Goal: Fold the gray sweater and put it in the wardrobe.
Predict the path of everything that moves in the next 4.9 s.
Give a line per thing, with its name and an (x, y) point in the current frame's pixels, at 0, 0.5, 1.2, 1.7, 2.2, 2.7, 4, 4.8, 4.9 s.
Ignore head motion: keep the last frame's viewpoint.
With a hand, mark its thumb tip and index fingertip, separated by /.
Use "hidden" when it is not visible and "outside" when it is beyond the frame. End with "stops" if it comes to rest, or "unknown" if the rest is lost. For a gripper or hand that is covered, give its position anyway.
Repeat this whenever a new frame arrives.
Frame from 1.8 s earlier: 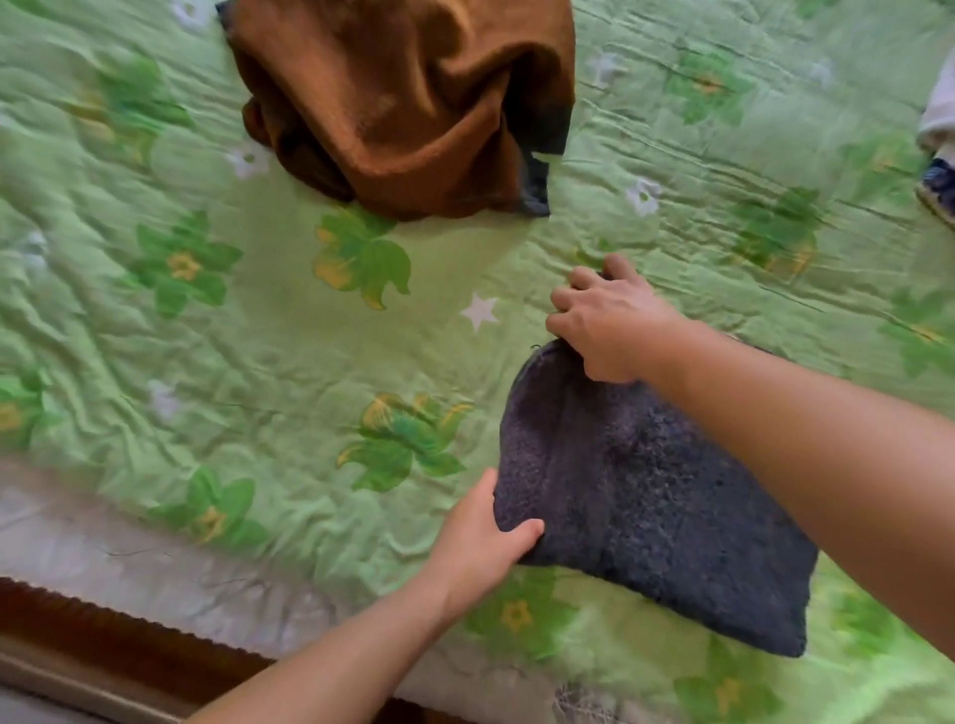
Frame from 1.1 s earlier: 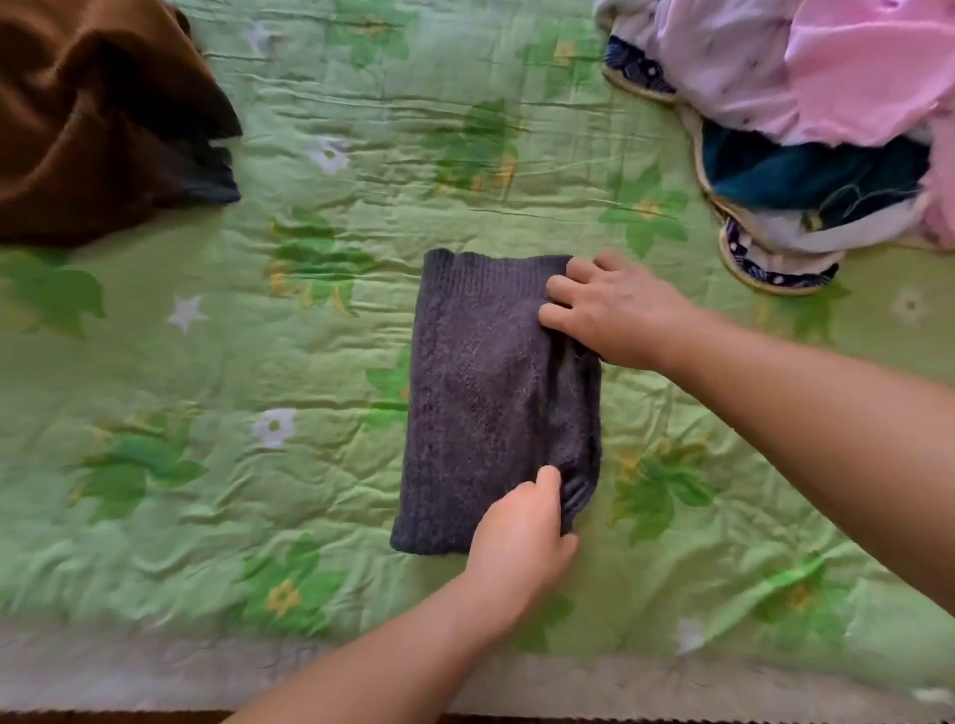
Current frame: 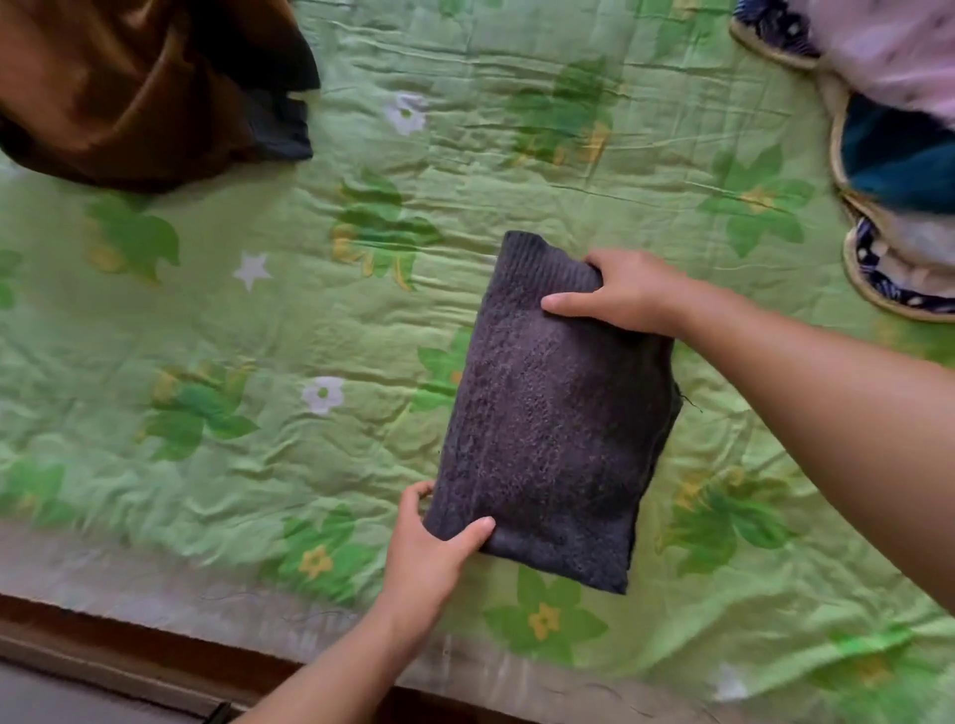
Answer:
gray knit sweater: (554, 415) (471, 380) (470, 384) (470, 384) (474, 388) (440, 390) hidden hidden hidden
left hand: (492, 525)/(448, 490) (355, 269)/(325, 252) (425, 386)/(436, 319) (421, 393)/(432, 332) (379, 375)/(353, 315) (304, 374)/(301, 286) unknown
right hand: (541, 302)/(582, 300) (556, 349)/(583, 357) (453, 397)/(488, 325) (493, 417)/(508, 343) (548, 403)/(601, 351) (539, 406)/(547, 329) unknown

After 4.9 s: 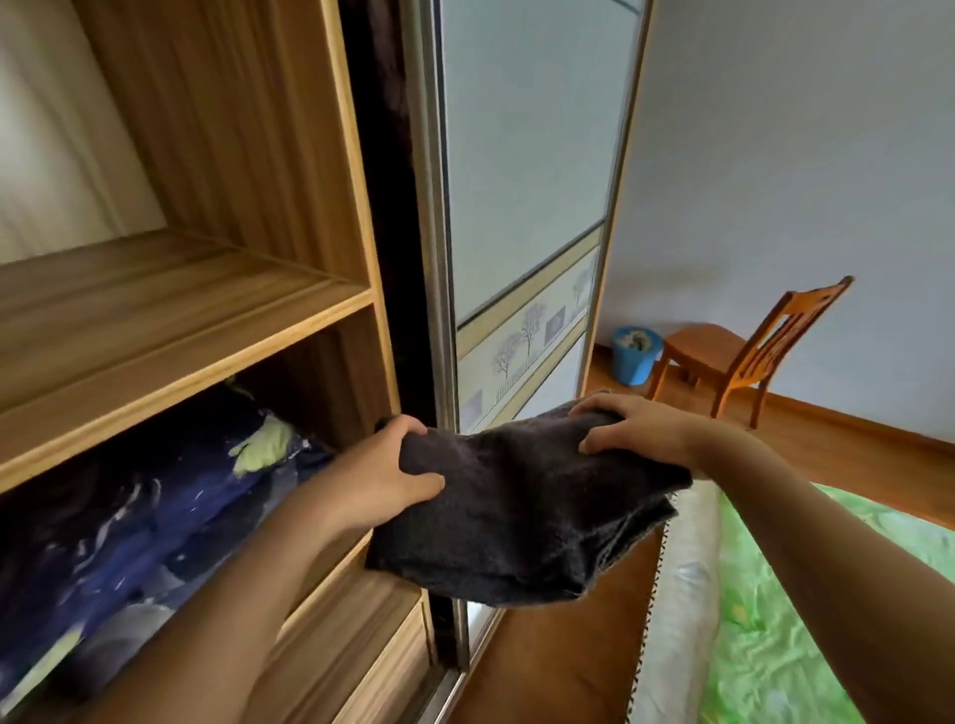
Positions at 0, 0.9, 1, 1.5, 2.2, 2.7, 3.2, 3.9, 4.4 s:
gray knit sweater: (519, 505) (304, 415) (253, 367) (102, 303) (95, 294) (91, 261) (62, 238) (63, 232) (24, 215)
left hand: (444, 475)/(431, 431) (122, 330)/(101, 282) (26, 273)/(18, 226) outside (71, 331)/outside (74, 291)/outside (53, 274)/outside (46, 283)/outside (85, 291)/(42, 288)
right hand: (575, 443)/(563, 415) (408, 295)/(381, 264) (361, 247)/(336, 219) (184, 205)/(181, 186) (126, 279)/(124, 232) (133, 297)/(126, 242) (100, 276)/(98, 226) (106, 261)/(104, 217) (175, 264)/(185, 261)

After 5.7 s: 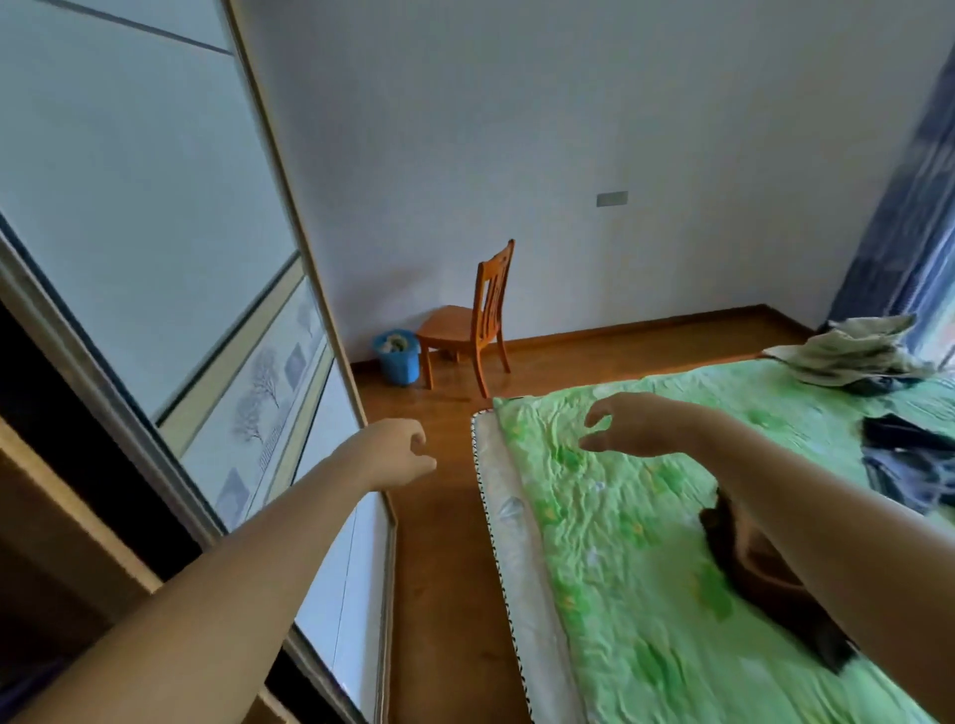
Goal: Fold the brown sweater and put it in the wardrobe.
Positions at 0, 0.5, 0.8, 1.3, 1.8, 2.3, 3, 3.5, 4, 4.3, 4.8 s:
brown sweater with gray trim: (761, 575) (761, 575) (761, 575) (761, 575) (761, 575) (814, 563) (797, 528) (805, 458) (757, 383) (782, 387) (814, 433)
left hand: (436, 459)/(423, 440) (528, 392)/(521, 380) (611, 398)/(611, 386) (679, 442)/(692, 439) (689, 511)/(702, 510) (717, 556)/(746, 559) (750, 481)/(746, 479) (802, 302)/(813, 304) (852, 217)/(863, 223) (861, 197)/(871, 200) (820, 285)/(841, 289)
right hand: (575, 443)/(585, 426) (622, 395)/(634, 387) (718, 419)/(731, 421) (746, 475)/(773, 489) (749, 552)/(768, 570) (748, 600)/(787, 598) (815, 558)/(809, 546) (899, 406)/(894, 408) (724, 300)/(772, 311) (812, 314)/(810, 307) (890, 269)/(898, 257)

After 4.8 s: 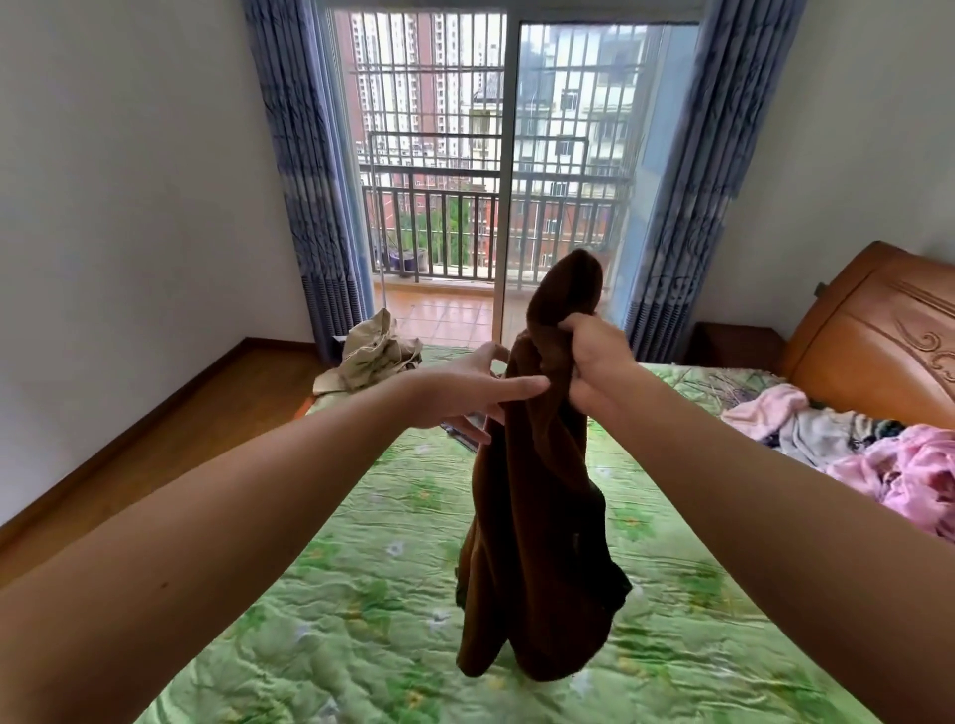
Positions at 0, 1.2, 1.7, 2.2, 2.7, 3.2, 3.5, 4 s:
brown sweater with gray trim: (542, 493) (525, 493) (535, 507) (497, 494) (546, 492) (518, 459) (512, 465) (536, 518)
left hand: (547, 382)/(521, 365) (527, 401)/(531, 368) (461, 359)/(503, 342) (458, 373)/(477, 368) (417, 379)/(431, 385) (420, 314)/(412, 301) (405, 294)/(395, 294) (413, 373)/(423, 376)
right hand: (554, 332)/(548, 316) (555, 312)/(553, 309) (566, 387)/(554, 348) (566, 309)/(544, 314) (642, 301)/(621, 302) (684, 300)/(691, 310) (665, 304)/(668, 329) (665, 389)/(672, 406)

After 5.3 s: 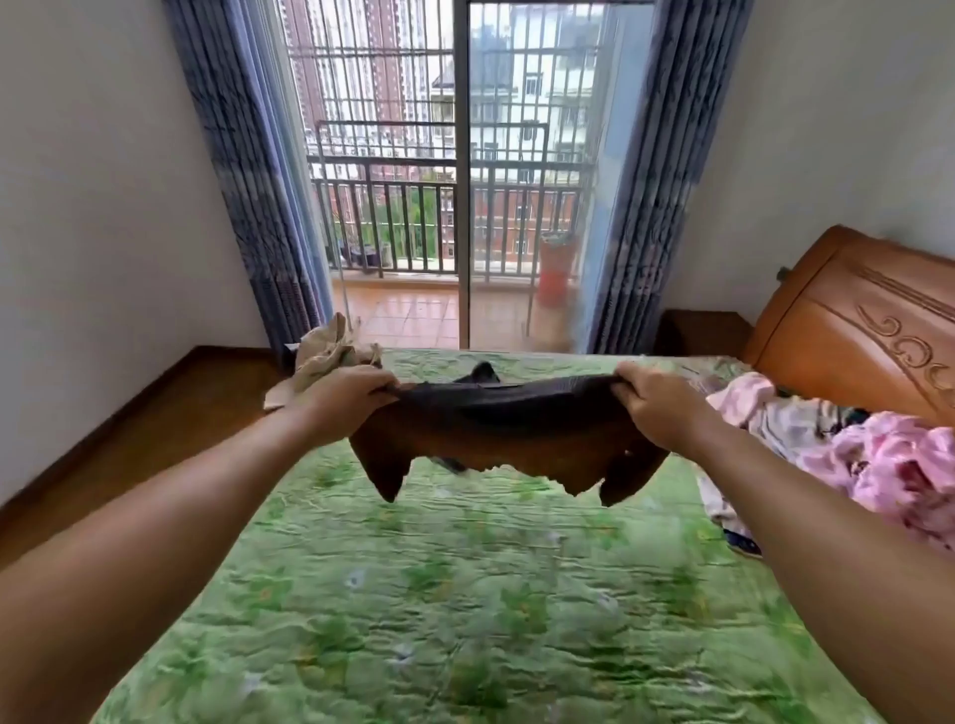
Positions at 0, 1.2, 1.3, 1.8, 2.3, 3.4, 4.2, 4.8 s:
brown sweater with gray trim: (504, 436) (496, 691) (497, 694) (504, 700) (504, 700) (501, 682) (488, 643) (500, 676)
left hand: (393, 396)/(393, 398) outside outside outside outside/(357, 715) (401, 604)/(408, 587) (424, 548)/(428, 540) (421, 661)/(417, 656)
right hand: (612, 385)/(611, 392) outside outside outside (368, 621)/(362, 618) (447, 563)/(463, 568) (464, 547)/(453, 524) (470, 615)/(476, 610)

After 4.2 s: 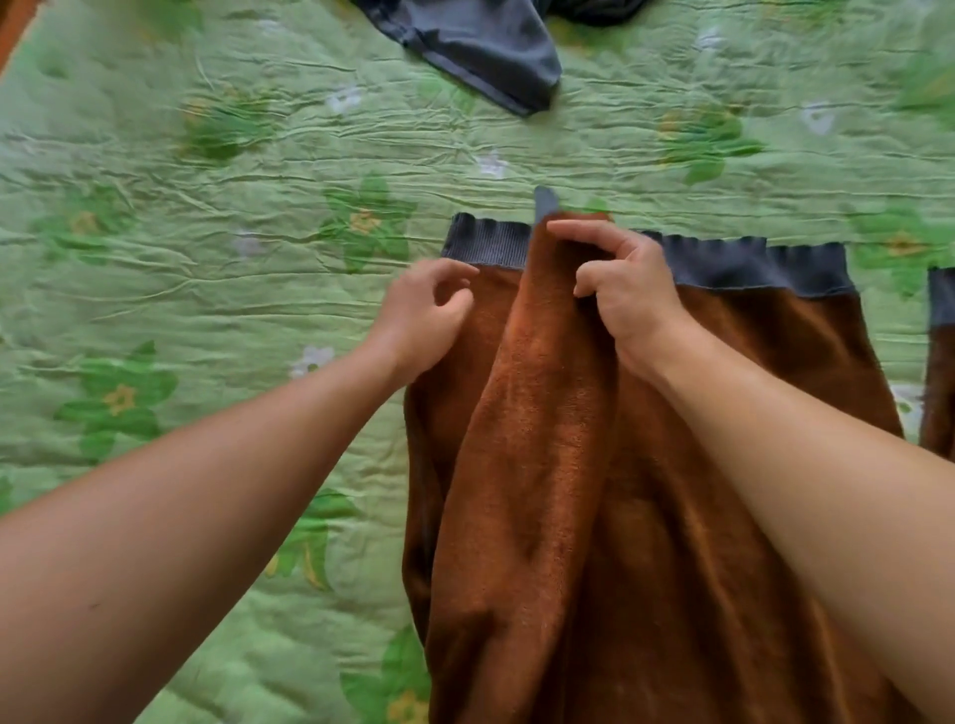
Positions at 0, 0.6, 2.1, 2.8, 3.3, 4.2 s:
brown sweater with gray trim: (657, 522) (679, 582) (687, 647) (691, 643) (746, 661) (768, 656)
left hand: (467, 294)/(476, 273) (488, 544)/(476, 525) (423, 704)/(347, 575) outside outside outside
right hand: (579, 295)/(547, 234) (596, 447)/(607, 434) outside outside outside outside

